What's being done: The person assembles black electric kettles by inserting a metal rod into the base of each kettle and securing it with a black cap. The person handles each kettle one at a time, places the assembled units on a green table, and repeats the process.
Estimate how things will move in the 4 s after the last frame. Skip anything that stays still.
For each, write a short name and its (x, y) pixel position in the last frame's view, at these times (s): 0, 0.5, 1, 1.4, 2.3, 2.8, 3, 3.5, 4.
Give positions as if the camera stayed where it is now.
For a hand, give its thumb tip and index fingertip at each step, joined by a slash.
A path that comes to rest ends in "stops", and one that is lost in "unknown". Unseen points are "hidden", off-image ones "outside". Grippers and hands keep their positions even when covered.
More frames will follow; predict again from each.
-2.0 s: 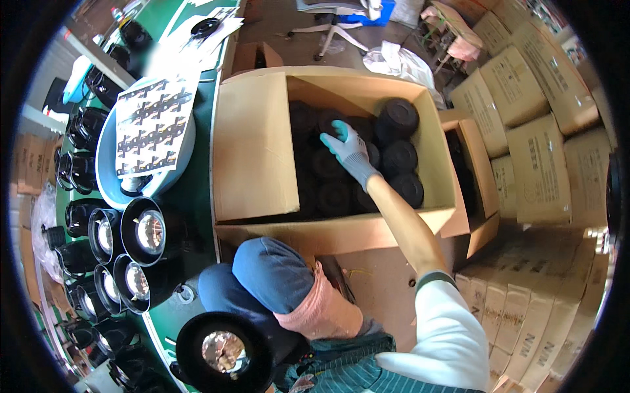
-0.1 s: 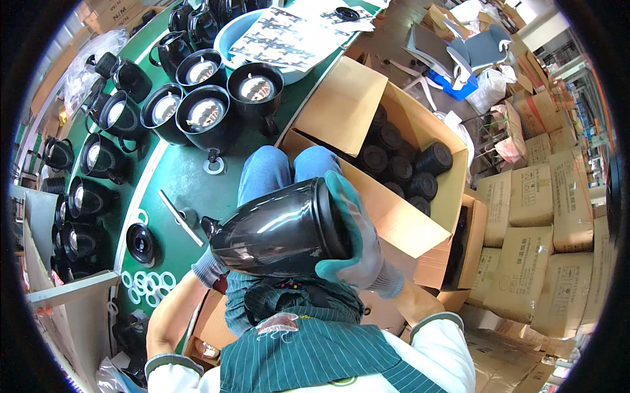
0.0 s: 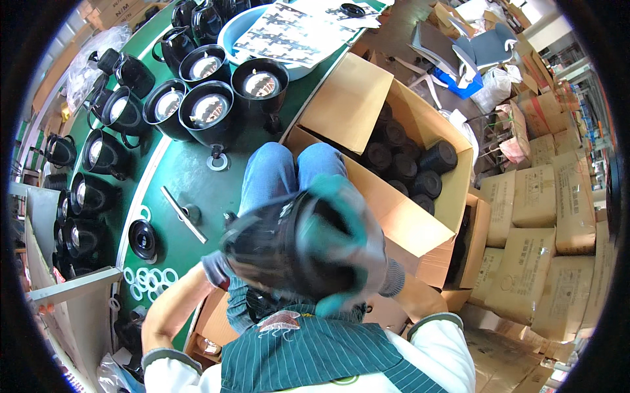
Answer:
glossy black kettle: (271, 246) (272, 218) (261, 221) (256, 219) (316, 225) (296, 241) (290, 242) (298, 255) (292, 272)
round black base cap: (320, 246) (341, 205) (332, 206) (329, 201) (334, 173) (297, 222) (290, 223) (300, 233) (291, 256)
metal T-handle wrench: (184, 214) (184, 214) (184, 214) (184, 214) (184, 214) (184, 214) (197, 207) (307, 203) (298, 231)
left hand: (268, 232)/(263, 202) (220, 208)/(217, 186) (205, 212)/(201, 190) (211, 216)/(210, 194) (247, 254)/(245, 214) (175, 229)/(191, 202) (187, 217)/(185, 202) (292, 232)/(264, 219) (283, 234)/(292, 213)
right hand: (322, 318)/(306, 237) (336, 237)/(331, 170) (330, 228)/(325, 167) (321, 218)/(320, 164) (342, 195)/(323, 162) (305, 254)/(291, 186) (302, 248)/(288, 180) (338, 169)/(293, 164) (333, 270)/(313, 257)

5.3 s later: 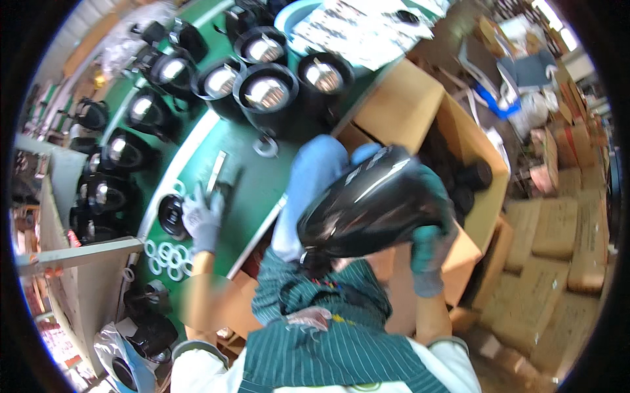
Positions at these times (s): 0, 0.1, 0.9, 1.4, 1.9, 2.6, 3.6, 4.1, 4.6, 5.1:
glossy black kettle: (364, 208) (385, 182) (217, 27) (224, 34) stops
glossy black kettle: (175, 75) (175, 75) (175, 75) (183, 61) (143, 27) (365, 194) (288, 175) (320, 156) (322, 216) (312, 222)
round black base cap: (418, 182) (457, 162) hidden hidden hidden hidden hidden hidden hidden hidden
round black base cap: hidden hidden hidden hidden hidden hidden hidden (406, 144) (386, 214) (382, 219)
left hand: (216, 197)/(195, 183) (241, 211)/(214, 187) (208, 36)/(214, 15) (185, 83)/(180, 64) (121, 79)/(120, 55) (266, 222)/(255, 183) (296, 180)/(293, 170) (322, 182)/(324, 167) (323, 215)/(326, 191) (310, 216)/(312, 193)
right hand: (411, 235)/(415, 186) (456, 197)/(432, 163) (407, 149)/(383, 136) (394, 152)/(373, 146) (327, 154)/(325, 101) (384, 240)/(406, 200) (424, 128)/(441, 126) (405, 196)/(417, 118) (384, 284)/(383, 212) (377, 277)/(377, 203)

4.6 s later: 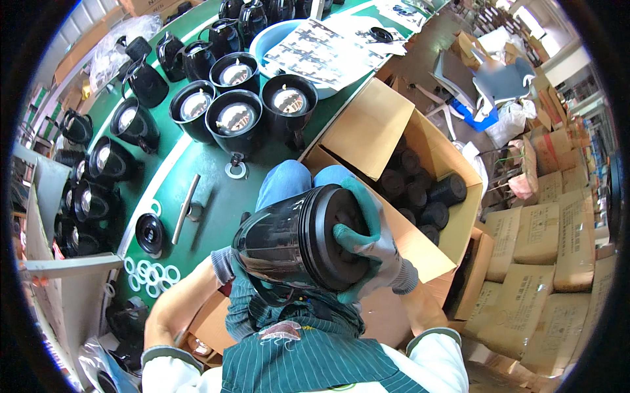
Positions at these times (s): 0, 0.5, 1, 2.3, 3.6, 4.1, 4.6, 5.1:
glossy black kettle: (276, 241) (269, 245) (281, 225) (260, 225) (357, 241) (296, 266) (308, 270) (294, 274)
round black base cap: (337, 237) (333, 242) (354, 208) (335, 213) hidden (299, 248) (312, 251) (300, 267)
metal T-handle wrench: (186, 209) (186, 209) (186, 209) (186, 209) (186, 209) (184, 203) (315, 225) (303, 254)
left hand: (283, 238)/(286, 215) (270, 239)/(272, 217) (230, 223)/(229, 203) (224, 215)/(223, 197) (296, 288)/(306, 214) (191, 214)/(179, 201) (295, 259)/(288, 216) (276, 237)/(288, 221)
right hand: (340, 303)/(331, 236) (332, 297)/(327, 227) (361, 206)/(349, 196) (337, 203)/(314, 165) (388, 208)/(355, 190) (311, 276)/(293, 210) (349, 201)/(311, 181) (341, 250)/(323, 247)

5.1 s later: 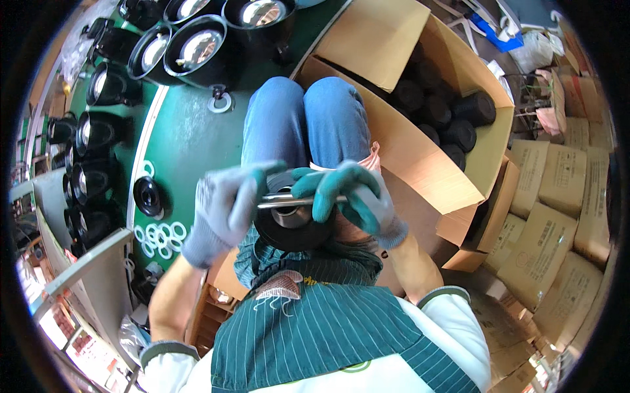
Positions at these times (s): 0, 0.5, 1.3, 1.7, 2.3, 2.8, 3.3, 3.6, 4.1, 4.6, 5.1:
glossy black kettle: (293, 236) (293, 236) (295, 232) (205, 150) (123, 21) (142, 20) stops
glossy black kettle: (113, 86) (113, 86) (113, 86) (113, 86) (113, 86) (116, 67) (68, 98) (85, 184) (281, 144) (287, 135) (204, 170)
round black base cap: (293, 216) (285, 199) (295, 199) (264, 62) hidden hidden hidden hidden hidden hidden hidden
metal T-handle wrench: (293, 201) (294, 191) (170, 159) stops
left hand: (259, 181)/(274, 156) (372, 128)/(379, 148) (181, 166)/(170, 161) (194, 221)/(162, 187) (119, 34)/(116, 13) (123, 70)/(110, 61) (73, 130)/(61, 117) (73, 233)/(56, 208) (225, 195)/(189, 168) (227, 107)/(239, 88) (250, 128)/(256, 123)
right hand: (347, 189)/(323, 187) (257, 298)/(281, 268) (304, 252)/(302, 194) (306, 90)/(264, 77) (305, 69)/(270, 70) (286, 94)/(263, 95) (220, 154)/(218, 124) (152, 187)/(87, 150) (348, 211)/(374, 127) (402, 217)/(382, 170) (391, 102)/(423, 87)

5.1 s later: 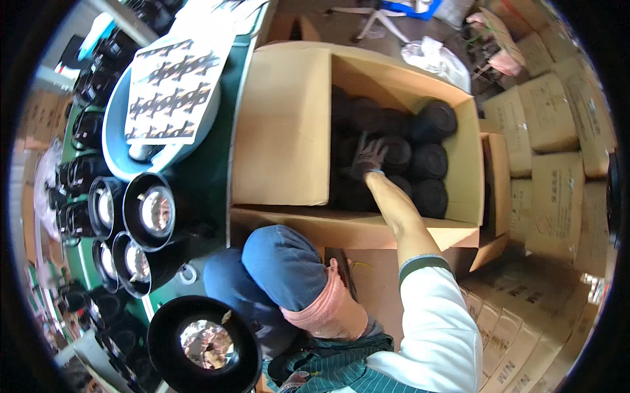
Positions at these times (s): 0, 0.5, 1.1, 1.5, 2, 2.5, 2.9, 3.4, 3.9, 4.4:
glossy black kettle: (205, 347) (247, 316) (251, 376) (246, 365) (245, 374) (253, 365) (240, 363) (244, 362) (277, 365) (302, 355)
round black base cap: hidden (308, 288) (298, 365) (295, 343) (300, 356) (315, 334) (298, 354) (298, 353) (316, 353) (338, 353)
left hand: (217, 309)/(221, 293) (230, 322)/(233, 303) (237, 345)/(237, 328) (212, 360)/(204, 354) (212, 367)/(199, 356) (216, 371)/(210, 367) (207, 360)/(191, 344) (205, 357)/(196, 339) outside (193, 347)/(165, 330)
right hand: (343, 167)/(367, 132) (330, 353)/(292, 245) outside (312, 380)/(280, 315) (322, 388)/(274, 316) (330, 340)/(278, 301) (305, 373)/(270, 312) (307, 386)/(282, 321) (323, 321)/(285, 287) (332, 343)/(293, 313)

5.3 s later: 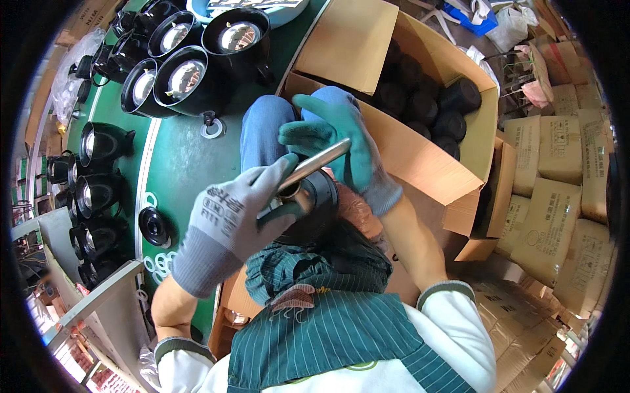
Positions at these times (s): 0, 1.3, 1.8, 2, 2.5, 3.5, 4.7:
glossy black kettle: (310, 222) hidden (294, 255) (294, 255) (294, 255) (268, 220) (124, 82)
round black base cap: (307, 201) hidden (286, 216) (287, 218) (283, 234) (285, 203) hidden
metal T-handle wrench: (307, 169) (254, 189) (259, 179) (264, 180) (267, 234) (170, 190) (154, 197)
left hand: (283, 215)/(283, 158) (296, 181)/(276, 162) (294, 197)/(246, 175) (302, 202)/(260, 175) (286, 234)/(297, 192) (189, 199)/(167, 190) (119, 96)/(106, 76)
right hand: (345, 118)/(301, 111) (305, 288)/(250, 251) (315, 137)/(274, 141) (283, 115)/(257, 133) (320, 225)/(320, 232) (298, 262)/(284, 195) (265, 139)/(258, 142)

